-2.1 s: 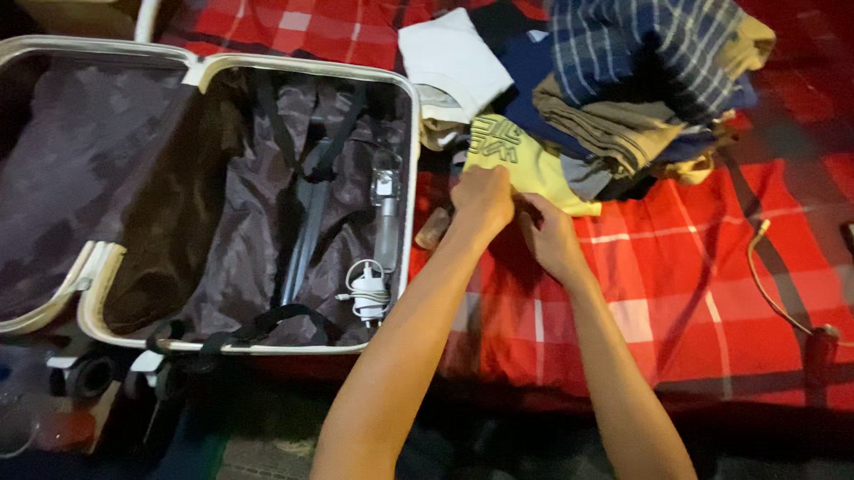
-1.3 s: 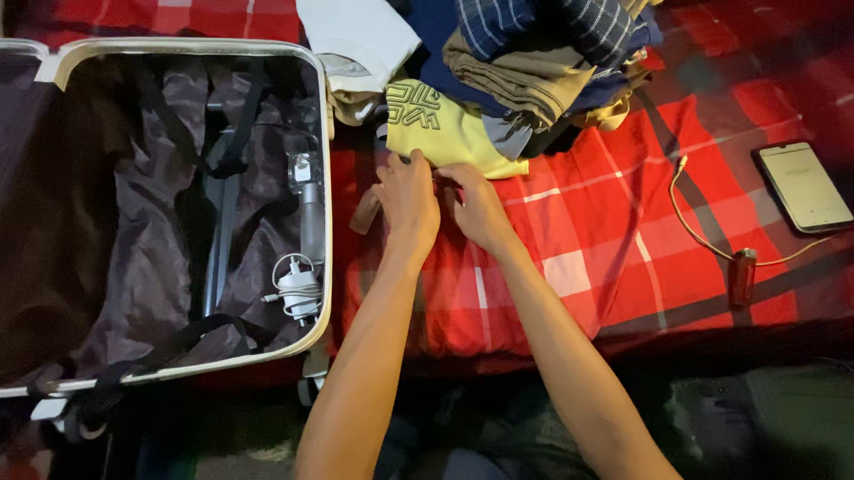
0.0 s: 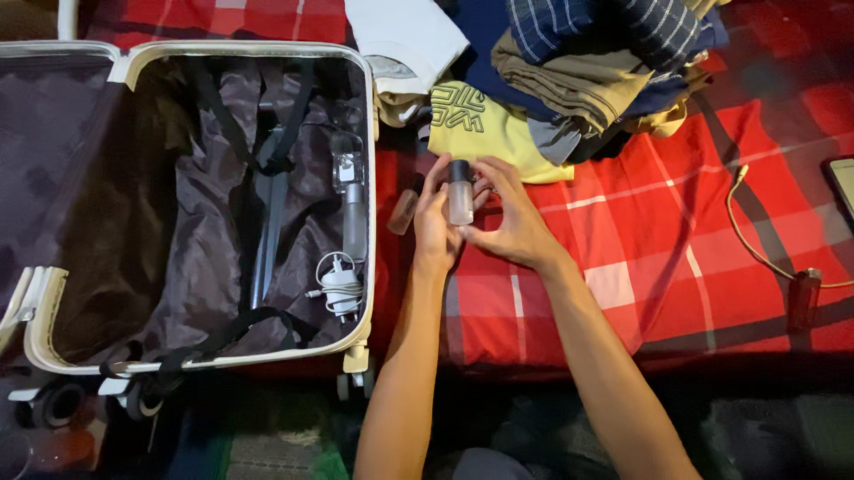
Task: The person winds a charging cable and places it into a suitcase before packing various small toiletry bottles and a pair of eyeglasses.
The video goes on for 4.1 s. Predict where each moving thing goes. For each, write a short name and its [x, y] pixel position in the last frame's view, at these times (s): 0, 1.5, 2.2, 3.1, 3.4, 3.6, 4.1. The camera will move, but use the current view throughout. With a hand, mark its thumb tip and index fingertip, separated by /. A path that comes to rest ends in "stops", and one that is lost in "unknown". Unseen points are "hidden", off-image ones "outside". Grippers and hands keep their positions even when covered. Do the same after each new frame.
frosted round bottle with wide dark cap: [459, 193] [469, 192] [468, 191] [491, 167] [440, 139] [383, 157] [315, 212]
left hand: [447, 184]/[449, 155] [448, 177]/[469, 167] [452, 177]/[470, 171] [472, 152]/[478, 129] [425, 120]/[427, 85] [366, 140]/[373, 115] [305, 202]/[304, 178]
right hand: [466, 231]/[475, 164] [463, 227]/[490, 148] [466, 229]/[485, 156] [472, 217]/[506, 124] [428, 198]/[449, 83] [388, 209]/[374, 108] [316, 209]/[297, 176]

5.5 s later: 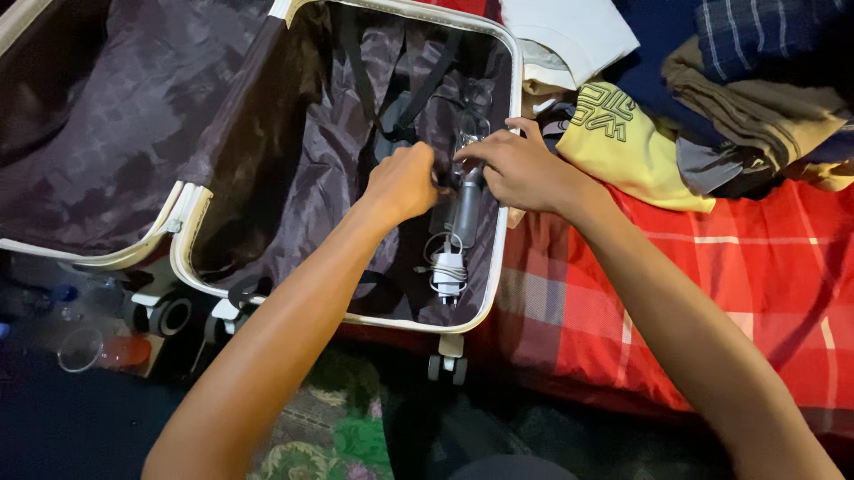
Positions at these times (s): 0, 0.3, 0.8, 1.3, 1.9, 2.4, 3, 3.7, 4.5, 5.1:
left hand: [447, 198]/[432, 176] [447, 200]/[434, 174] [442, 169]/[442, 154] [553, 133]/[556, 123] [590, 178]/[592, 143] [593, 200]/[601, 174] [607, 203]/[608, 174] [604, 205]/[605, 183] [613, 211]/[618, 184] [599, 197]/[593, 171]
right hand: [491, 171]/[460, 160] [491, 172]/[459, 159] [508, 158]/[484, 141] [575, 152]/[565, 130] [630, 189]/[626, 168] [618, 205]/[625, 189] [611, 210]/[631, 183] [616, 214]/[625, 191] [628, 212]/[644, 182] [628, 215]/[625, 207]

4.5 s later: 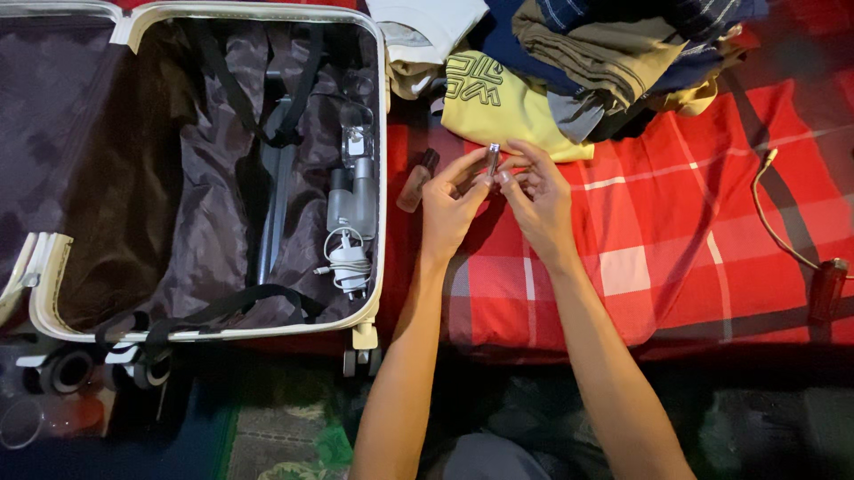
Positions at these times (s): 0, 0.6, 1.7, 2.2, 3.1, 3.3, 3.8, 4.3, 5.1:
small metal nail clipper: [492, 163] [491, 173] [498, 166] [508, 167] [492, 171] [504, 168] [495, 143] [356, 173] [352, 232]
left hand: [488, 178]/[488, 150] [473, 167]/[466, 143] [485, 174]/[491, 162] [488, 177]/[494, 159] [484, 173]/[484, 149] [496, 171]/[497, 155] [507, 161]/[490, 139] [357, 196]/[358, 173] [352, 235]/[347, 226]
right hand: [501, 176]/[509, 144] [503, 178]/[501, 171] [491, 185]/[505, 163] [497, 179]/[514, 144] [500, 180]/[497, 169] [523, 165]/[521, 154] [507, 123]/[511, 117] [363, 172]/[360, 160] [354, 222]/[352, 214]

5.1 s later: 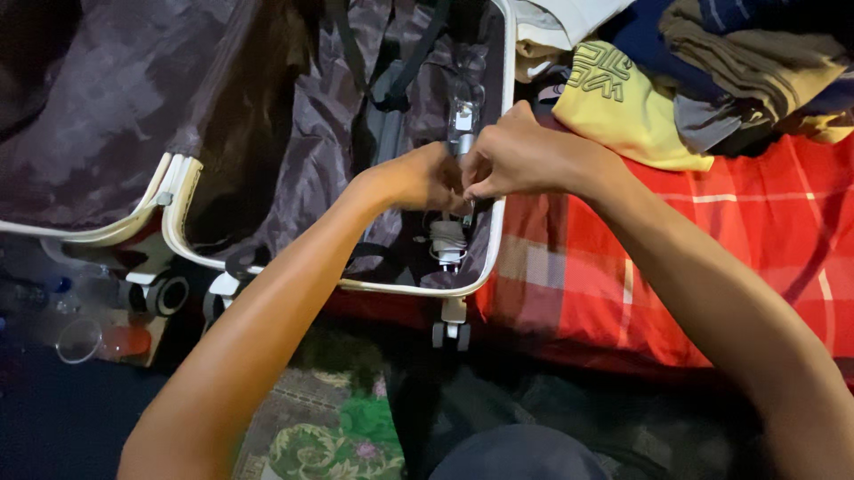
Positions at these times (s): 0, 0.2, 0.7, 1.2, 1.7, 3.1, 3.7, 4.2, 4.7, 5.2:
flat perfume bottle with narrow black cap: [517, 172] [517, 172] [517, 172] [517, 172] [517, 172] [582, 153] [622, 154] [624, 150] [617, 144] [625, 155]
left hand: [461, 212]/[452, 202] [457, 211]/[450, 201] [462, 170]/[458, 165] [565, 102]/[555, 105] [641, 133]/[634, 113] [593, 151]/[578, 136] [611, 158]/[625, 143] [612, 153]/[635, 139] [605, 150]/[626, 138] [625, 167]/[625, 143]
right hand: [474, 199]/[470, 191] [468, 202]/[467, 192] [488, 139]/[483, 132] [567, 120]/[557, 104] [610, 151]/[605, 134] [601, 171]/[604, 151] [641, 171]/[656, 146] [615, 198]/[664, 142] [616, 187]/[646, 148] [622, 181]/[650, 149]

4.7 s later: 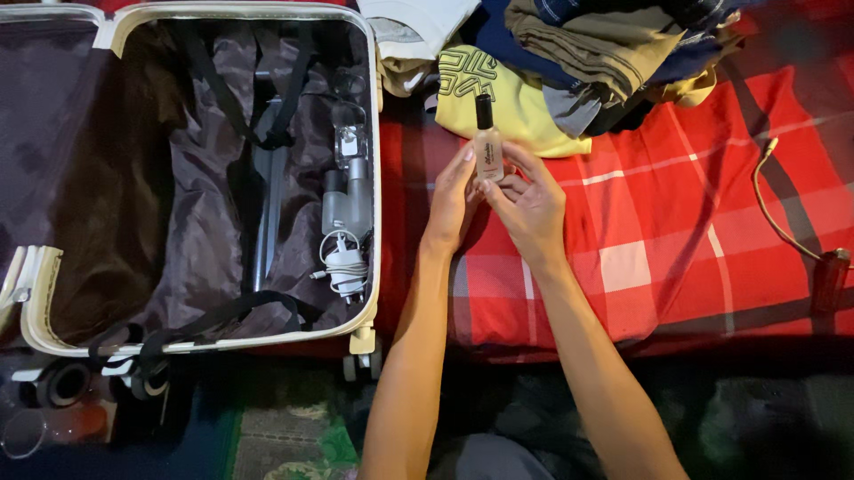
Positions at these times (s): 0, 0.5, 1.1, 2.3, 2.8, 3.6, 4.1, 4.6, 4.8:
flat perfume bottle with narrow black cap: [487, 141] [496, 151] [501, 151] [502, 138] [447, 89] [298, 199] [328, 195] [343, 191] [344, 192]
left hand: [470, 151]/[492, 135] [491, 166]/[490, 141] [487, 160]/[491, 139] [492, 145]/[500, 139] [446, 91]/[446, 97] [290, 201]/[295, 204] [317, 193]/[304, 189] [332, 194]/[319, 185] [334, 191]/[314, 182]
right hand: [485, 187]/[503, 144] [490, 180]/[508, 144] [494, 175]/[516, 146] [512, 157]/[502, 149] [458, 82]/[458, 109] [289, 171]/[279, 141] [337, 164]/[311, 149] [351, 162]/[327, 147] [350, 163]/[331, 154]

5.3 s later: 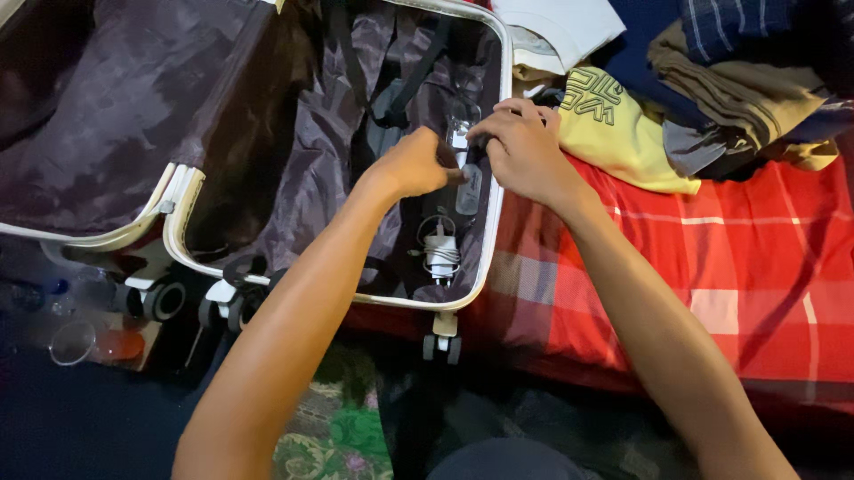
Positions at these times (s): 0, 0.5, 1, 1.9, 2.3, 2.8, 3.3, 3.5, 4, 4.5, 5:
flat perfume bottle with narrow black cap: [468, 184] [453, 175] [399, 179] [389, 188] [399, 193] stops
left hand: [463, 180]/[449, 167] [461, 169]/[434, 162] [401, 172]/[383, 176] [386, 157]/[364, 145] [512, 133]/[501, 116] [616, 193]/[600, 182] [632, 185]/[640, 176] [628, 196]/[635, 185] [633, 201]/[643, 193] [638, 194]/[650, 189] [840, 69]/[850, 43]
right hand: [495, 144]/[472, 139] [497, 147]/[471, 139] [434, 164]/[406, 151] [442, 146]/[410, 123] [513, 137]/[492, 105] [618, 169]/[602, 148] [656, 198]/[656, 175] [654, 203]/[651, 183] [660, 209]/[661, 186] [762, 189]/[788, 154] outside

